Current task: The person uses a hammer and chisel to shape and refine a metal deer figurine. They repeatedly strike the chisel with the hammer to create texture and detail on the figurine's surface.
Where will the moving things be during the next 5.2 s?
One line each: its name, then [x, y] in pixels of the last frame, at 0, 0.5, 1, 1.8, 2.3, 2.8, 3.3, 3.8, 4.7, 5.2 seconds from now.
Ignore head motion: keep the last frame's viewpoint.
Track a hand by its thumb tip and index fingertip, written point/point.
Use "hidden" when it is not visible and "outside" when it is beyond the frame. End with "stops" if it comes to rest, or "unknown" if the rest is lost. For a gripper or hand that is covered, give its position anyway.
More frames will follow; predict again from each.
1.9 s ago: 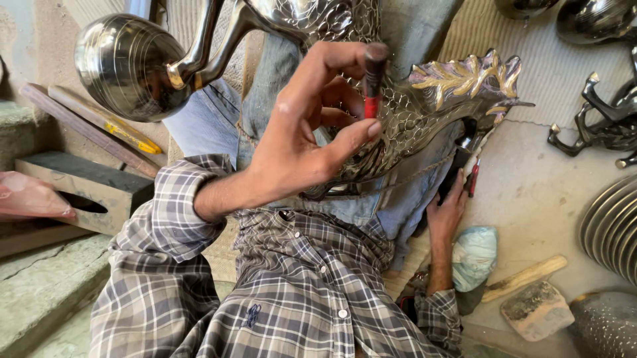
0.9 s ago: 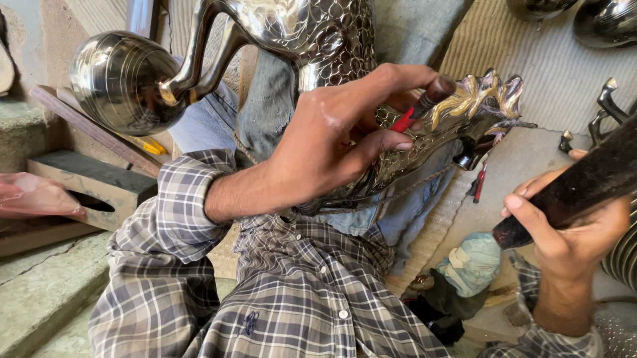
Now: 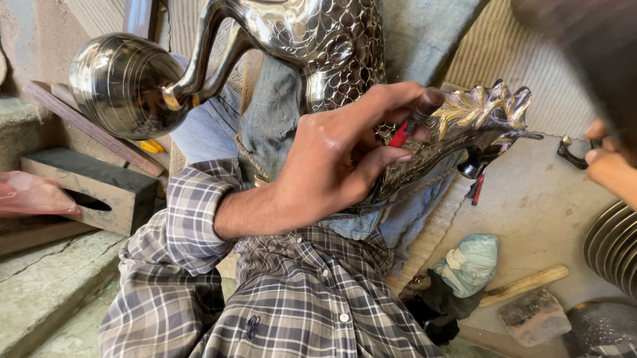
steel chisel with red band: [411, 123] [410, 127] [425, 132] [417, 135] [418, 141] [393, 150] [380, 156] [433, 148] [445, 194] [435, 221]
dark wooden mallet bar: [602, 70] [567, 87] [562, 112] [563, 117] [578, 112] [554, 116] [535, 118] [563, 196] [562, 267] [536, 290]
left hand: [391, 148]/[412, 91] [398, 151]/[414, 101] [404, 155]/[432, 104] [405, 159]/[431, 103] [399, 162]/[428, 115] [383, 167]/[394, 128] [382, 167]/[380, 136] [420, 175]/[451, 130] [412, 192]/[485, 187] [407, 214]/[464, 235]
right hand: [573, 164]/[590, 148] [576, 178]/[588, 166] [582, 187]/[595, 181] [551, 186]/[586, 141] [553, 186]/[572, 157] [564, 193]/[574, 171] [560, 206]/[566, 174] [492, 239]/[553, 189] [501, 247]/[610, 255] [466, 246]/[556, 277]

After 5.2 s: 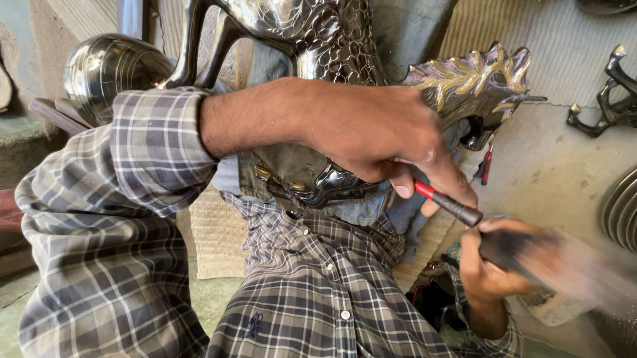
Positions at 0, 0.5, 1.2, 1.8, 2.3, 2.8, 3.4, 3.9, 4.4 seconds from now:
steel chisel with red band: [440, 199] [372, 115] [378, 122] [383, 129] [384, 137] [377, 139] [372, 143] [420, 142] [443, 162]
dark wooden mallet bar: [552, 264] [579, 165] [491, 112] [507, 103] [498, 104] [489, 106] [491, 102] [578, 110] [588, 178]
left hand: [412, 195]/[471, 210] [386, 134]/[376, 88] [379, 151]/[372, 117] [392, 141]/[391, 94] [391, 154]/[400, 113] [379, 150]/[384, 112] [379, 152]/[374, 124] [409, 160]/[437, 112] [402, 167]/[477, 147]
right hand: [477, 225]/[573, 248] [515, 193]/[611, 181] [570, 158]/[569, 130] [572, 157]/[560, 118] [574, 163]/[555, 116] [581, 162]/[547, 113] [572, 162]/[566, 129] [578, 176]/[590, 163] [543, 207]/[603, 180]

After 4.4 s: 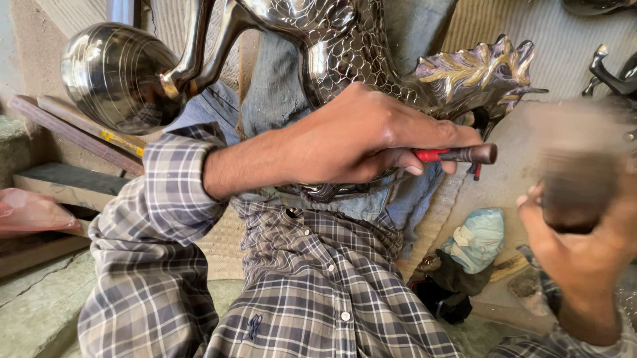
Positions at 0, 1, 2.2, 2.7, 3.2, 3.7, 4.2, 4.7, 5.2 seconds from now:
steel chisel with red band: [446, 155] [433, 102] [456, 129] [437, 100] [446, 128] [454, 147] [453, 165] [441, 187] [441, 122]
dark wooden mallet bar: [579, 171] [521, 171] [570, 170] [572, 131] [589, 218] [572, 162] [568, 199] [519, 209] [594, 160]
left hand: [404, 162]/[480, 140] [416, 128]/[447, 73] [431, 142]/[487, 108] [425, 132]/[470, 83] [413, 147]/[461, 105] [415, 149]/[480, 135] [423, 173]/[487, 157] [415, 183]/[462, 179] [419, 149]/[457, 101]
right hand: [536, 200]/[593, 172] [438, 189]/[503, 176] [507, 189]/[593, 155] [506, 182]/[591, 156] [553, 200]/[574, 195] [511, 199]/[579, 171] [493, 207]/[576, 194] [489, 215]/[567, 219] [538, 198]/[581, 186]

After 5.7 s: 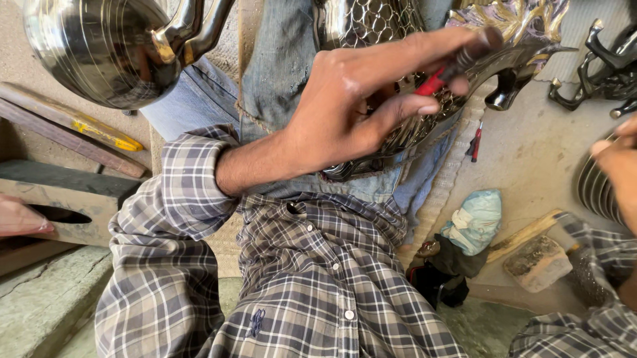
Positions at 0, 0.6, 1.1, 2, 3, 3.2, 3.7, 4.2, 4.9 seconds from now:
steel chisel with red band: [447, 73] [425, 83] [396, 98] [485, 105] [484, 160] [478, 168] [487, 157] [505, 120] [485, 170]
dark wooden mallet bar: hidden hidden [609, 42] [525, 195] [570, 274] [574, 278] [608, 257] [623, 223] [599, 271]
left hand: [438, 102]/[467, 42] [420, 103]/[432, 53] [407, 114]/[392, 79] [457, 110]/[526, 84] [450, 162]/[534, 171] [446, 165]/[527, 181] [457, 163]/[546, 145] [461, 150]/[533, 110] [449, 172]/[491, 150]
right hand: [576, 169]/[597, 159] [564, 131]/[602, 97] [518, 93]/[552, 29] [434, 177]/[508, 171] [536, 228]/outside [544, 229]/outside [561, 227]/outside [578, 225]/outside [565, 233]/outside

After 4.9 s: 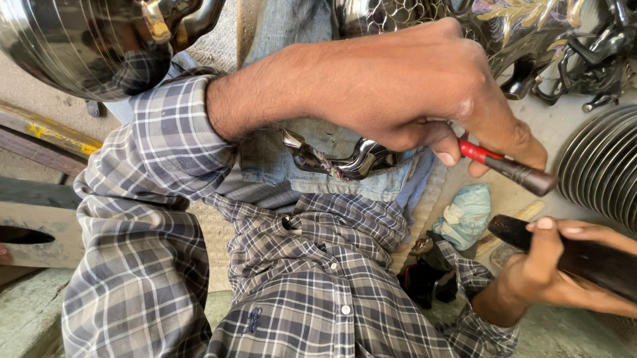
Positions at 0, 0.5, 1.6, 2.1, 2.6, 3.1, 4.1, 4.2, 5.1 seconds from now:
steel chisel with red band: [495, 162] [492, 178] [499, 103] [456, 87] [416, 61] [439, 61] [460, 125] [463, 121] [434, 97]
dark wooden mallet bar: [587, 259] [589, 241] [627, 192] [605, 75] [603, 67] [555, 72] [545, 122] [598, 158] hidden
left hand: [456, 165]/[499, 141] [460, 174]/[519, 176] [460, 123]/[522, 77] [435, 123]/[472, 58] [425, 102]/[425, 28] [435, 104]/[450, 30] [425, 125]/[499, 93] [423, 125]/[490, 90] [423, 118]/[448, 65]
right hand: [553, 224]/outside [551, 229]/outside [567, 204]/outside [571, 168]/[605, 125] [559, 154]/[571, 119] [553, 143]/[546, 119] [567, 156]/[570, 151] [569, 154]/[574, 148] [544, 158]/[552, 154]

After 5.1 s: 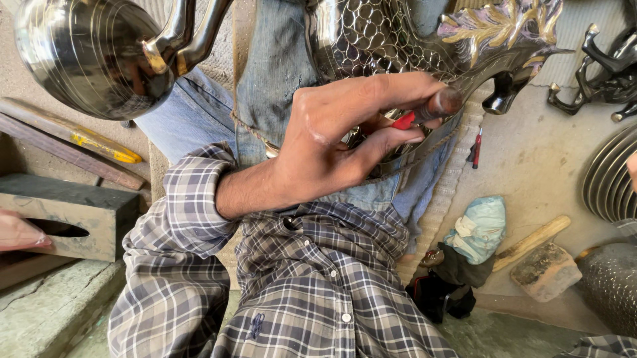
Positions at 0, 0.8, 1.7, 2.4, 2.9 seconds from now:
steel chisel with red band: [420, 114] [454, 109] [479, 172] [458, 212] [481, 137]
dark wooden mallet bar: hidden hidden [608, 259] [585, 307] [523, 219]
left hand: [413, 133]/[430, 85] [436, 135]/[469, 82] [446, 168]/[512, 157] [432, 199]/[496, 247] [423, 136]/[478, 122]
right hand: [562, 173]/[571, 168] [554, 184]/[569, 180] [556, 224]/[583, 233] [526, 232]/[563, 247] [449, 193]/[485, 191]

